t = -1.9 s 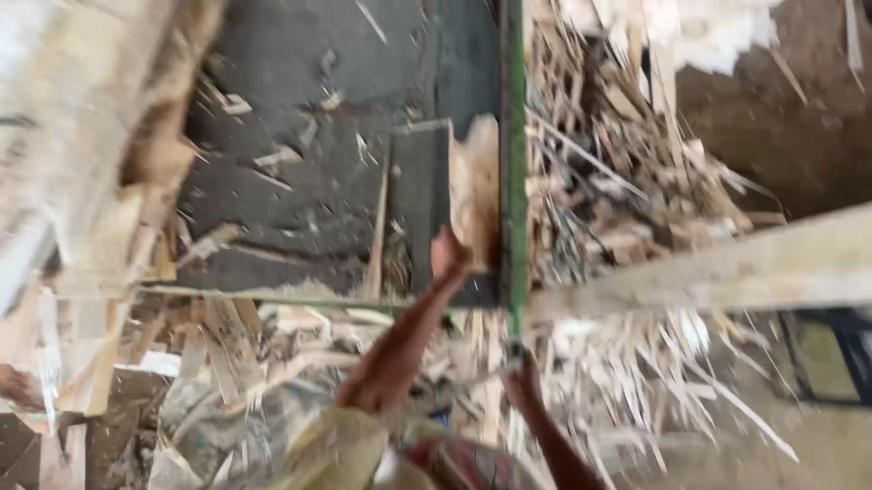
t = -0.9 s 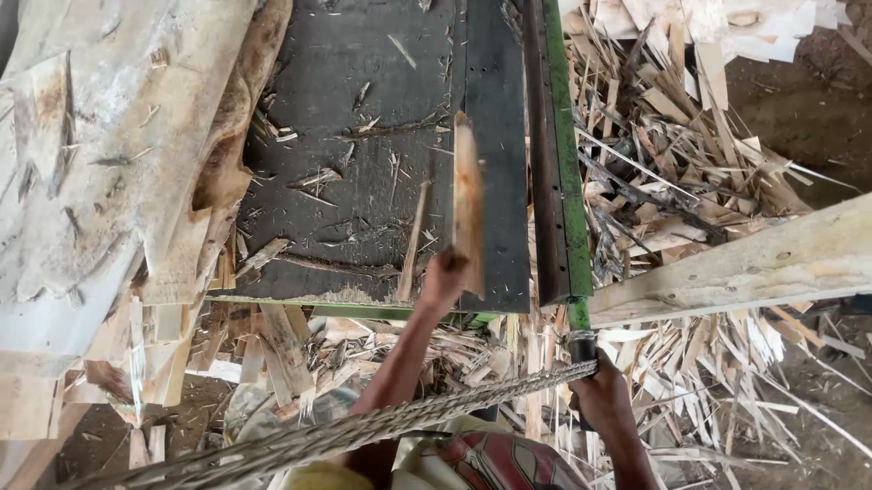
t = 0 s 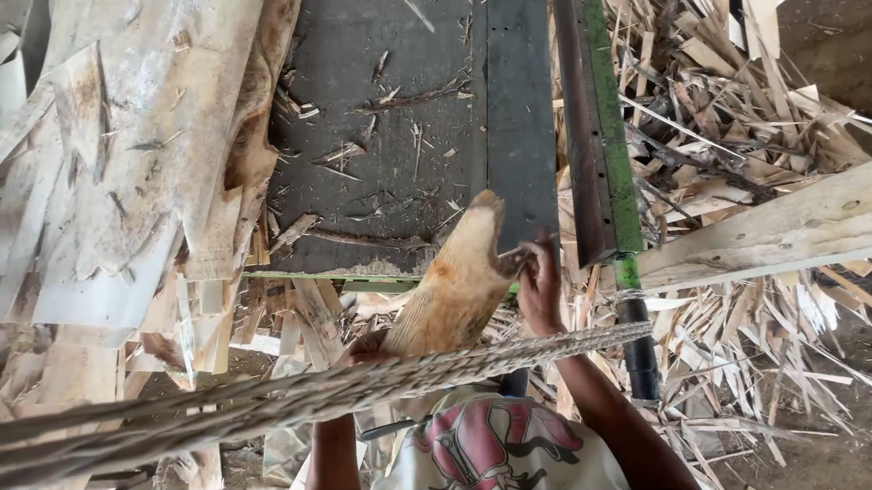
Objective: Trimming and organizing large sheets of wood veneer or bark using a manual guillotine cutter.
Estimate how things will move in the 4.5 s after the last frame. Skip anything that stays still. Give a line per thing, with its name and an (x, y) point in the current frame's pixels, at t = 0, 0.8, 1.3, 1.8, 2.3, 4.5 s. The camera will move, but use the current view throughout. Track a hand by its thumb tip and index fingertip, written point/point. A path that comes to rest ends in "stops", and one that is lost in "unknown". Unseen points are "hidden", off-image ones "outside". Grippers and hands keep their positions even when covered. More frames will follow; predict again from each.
green guillotine blade arm with handle: (594, 122) (582, 127) (578, 128) (570, 131) (549, 140) (563, 7)
small notched orange-stained veneer piece: (450, 293) (479, 302) (491, 224) (491, 212) (480, 212) hidden
left hand: (396, 351)/(406, 330) (401, 301)/(404, 301) (425, 208)/(425, 209) (437, 192)/(436, 193) (427, 199)/(424, 206) (301, 330)/(301, 311)
right hand: (522, 262)/(522, 242) (599, 338)/(607, 333) (600, 338)/(613, 308) (600, 333)/(608, 312) (562, 342)/(580, 319) (429, 357)/(432, 351)

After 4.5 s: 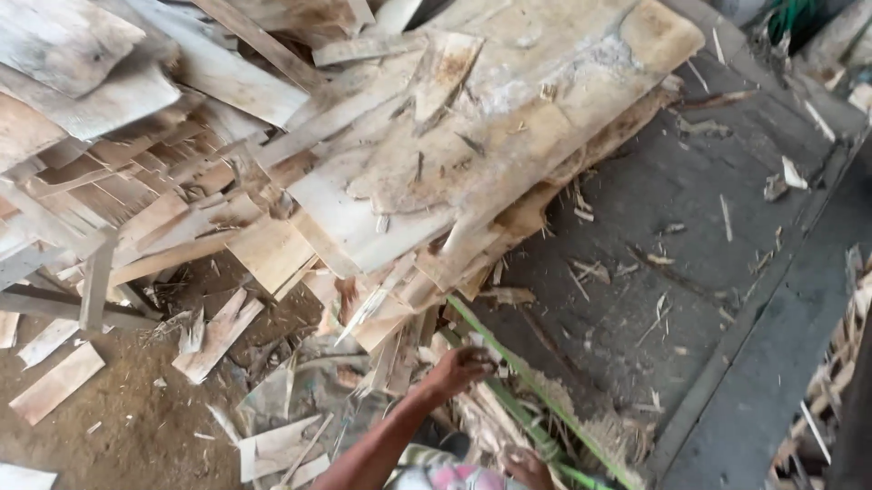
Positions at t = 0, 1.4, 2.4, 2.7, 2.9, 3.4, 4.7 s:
small tapered veneer piece with dark brown patch: (444, 75) (460, 109) (521, 228) (540, 352) (545, 376) (595, 424) (712, 398)
left hand: (487, 373)/(491, 354) (427, 149)/(425, 147) (475, 262)/(472, 256) (503, 374)/(506, 368) (513, 403)/(518, 396) (553, 443)/(551, 413) (671, 409)/(675, 405)
right hand: (508, 458)/(508, 452) (453, 336)/(459, 333) (524, 313)/(515, 307) (531, 403)/(529, 392) (533, 434)/(530, 419) outside outside

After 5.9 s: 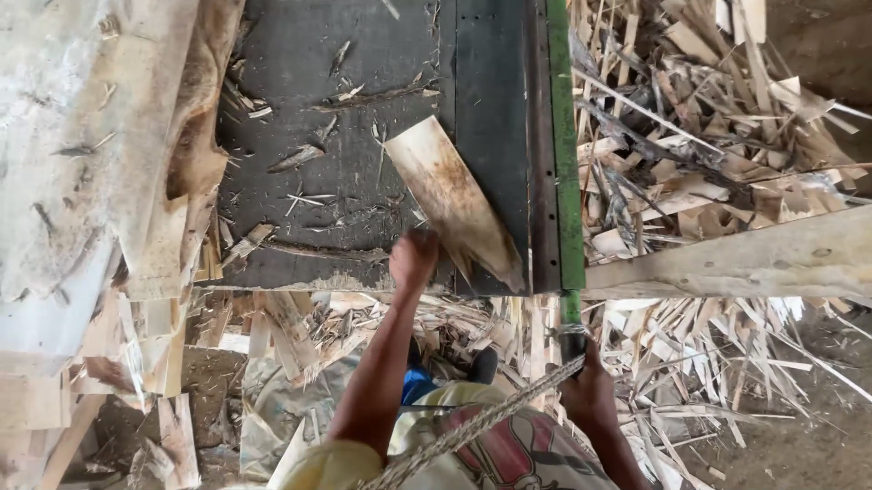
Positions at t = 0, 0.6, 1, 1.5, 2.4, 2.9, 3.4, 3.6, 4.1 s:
green guillotine blade arm with handle: (553, 136) (546, 133) (540, 137) (538, 134) (560, 158) (16, 119) stops
small tapered veneer piece with dark brown patch: (451, 200) (446, 208) (451, 209) (450, 202) (424, 218) (462, 302) outside outside outside
left hand: (440, 236)/(434, 243) (418, 195)/(406, 189) (436, 222)/(423, 217) (435, 219)/(421, 215) (407, 233)/(393, 231) (418, 307)/(415, 295) outside outside (79, 337)/(35, 348)
right hand: (552, 367)/(574, 339) (552, 369)/(583, 342) (558, 369)/(585, 342) (584, 369)/(591, 337) (572, 373)/(578, 370) (534, 337)/(528, 329) (131, 301)/(144, 269) (13, 395)/(8, 378) (246, 372)/(253, 359)

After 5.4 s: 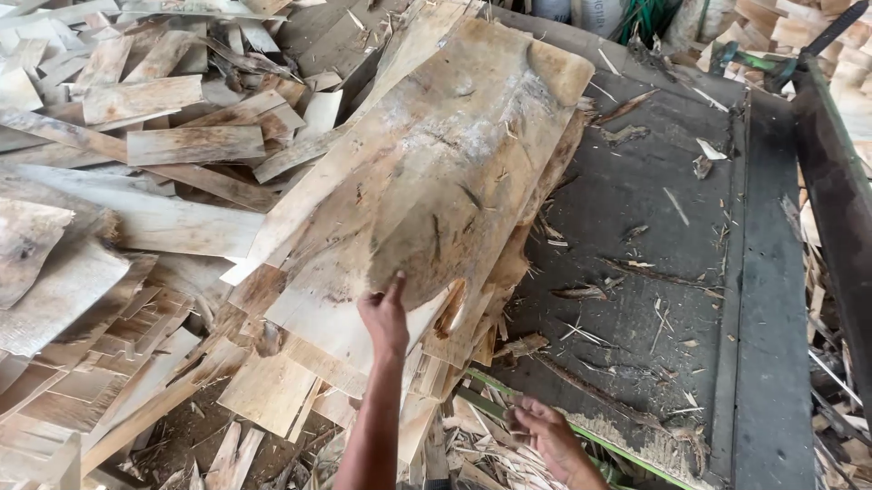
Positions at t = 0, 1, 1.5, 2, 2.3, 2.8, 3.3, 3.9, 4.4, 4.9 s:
large forked veneer sheet with long prong: (456, 170) (617, 261) (605, 255) stops
large veneer sheet with pale square end: (341, 313) (341, 313) (341, 313) (448, 196) (438, 187) (435, 163) (438, 224) (585, 262) (564, 288) (555, 285)
wide folded veneer sheet with brown stains: hidden hidden hidden hidden hidden hidden (401, 126) (401, 126) (441, 183) (430, 203)
left hand: (402, 277)/(401, 275) (535, 439)/(556, 427) (373, 342)/(333, 328) (375, 328)/(334, 328) (375, 332)/(325, 333) (307, 316)/(285, 320) (356, 305)/(361, 305) (541, 462)/(557, 395) (392, 282)/(385, 278) (390, 271)/(387, 275)
right hand: (519, 414)/(512, 406) (634, 463)/(604, 457) (549, 443)/(543, 439) (545, 443)/(539, 439) (530, 457)/(521, 455) (522, 459)/(514, 453) (497, 436)/(493, 426) (551, 475)/(545, 463) (520, 459)/(493, 458) (514, 480)/(507, 467)

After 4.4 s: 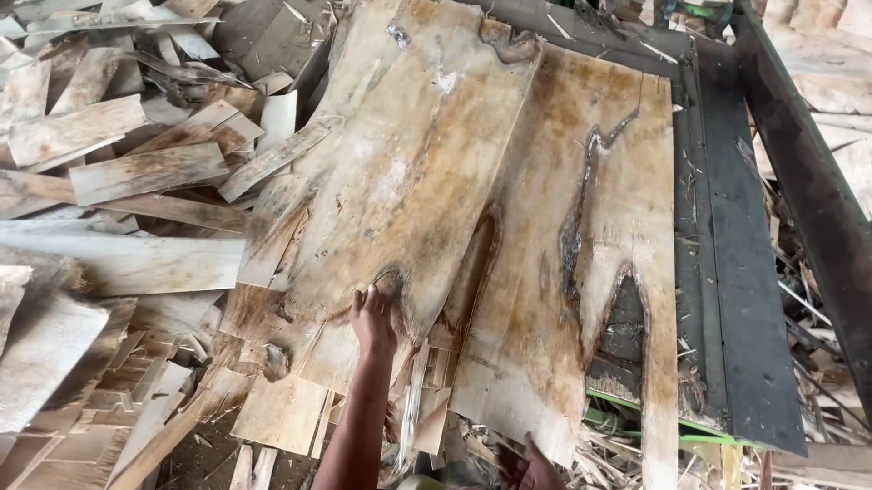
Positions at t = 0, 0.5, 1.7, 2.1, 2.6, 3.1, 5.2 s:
large veneer sheet with pale square end: (545, 259) (529, 259) (498, 248) (480, 383) stops
wide folded veneer sheet with brown stains: (402, 177) (394, 199) (377, 165) (444, 186) (499, 221) (475, 219) (509, 221)
left hand: (372, 288)/(364, 286) (368, 277)/(365, 282) (313, 278)/(304, 280) (492, 328)/(491, 347) (547, 413)/(560, 382) (328, 349)/(278, 337) (515, 390)/(514, 361)
right hand: (534, 434)/(508, 438) (533, 455)/(523, 443) (504, 427)/(491, 417) (520, 429)/(507, 417) (511, 436)/(498, 426) (507, 436)/(496, 428) unknown

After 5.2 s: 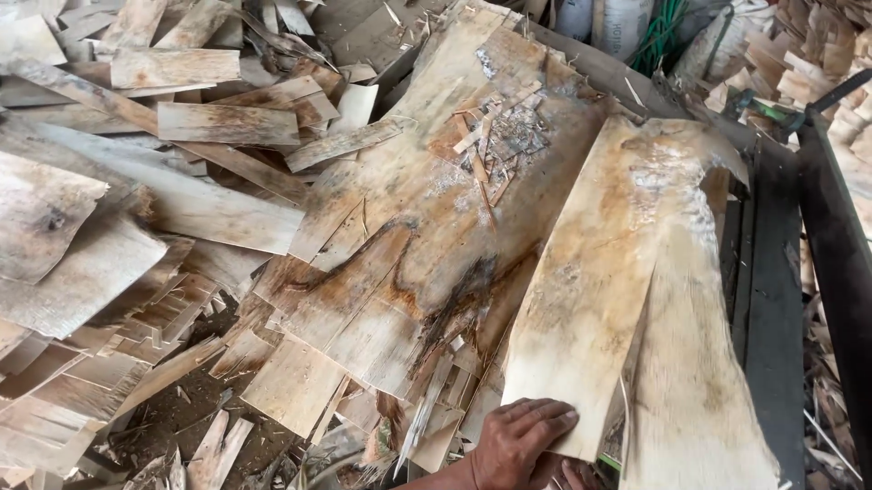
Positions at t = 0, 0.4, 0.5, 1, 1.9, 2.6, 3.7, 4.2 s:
wide folded veneer sheet with brown stains: (627, 286) (628, 301) (601, 295) (533, 270) (615, 328) (590, 319) (637, 330) (614, 279)
left hand: (559, 445)/(570, 416) (502, 401)/(508, 379) (472, 384)/(474, 362) (359, 342)/(357, 368) (469, 435)/(474, 447) (419, 407)/(413, 397) (450, 446)/(449, 436) (413, 226)/(392, 202)

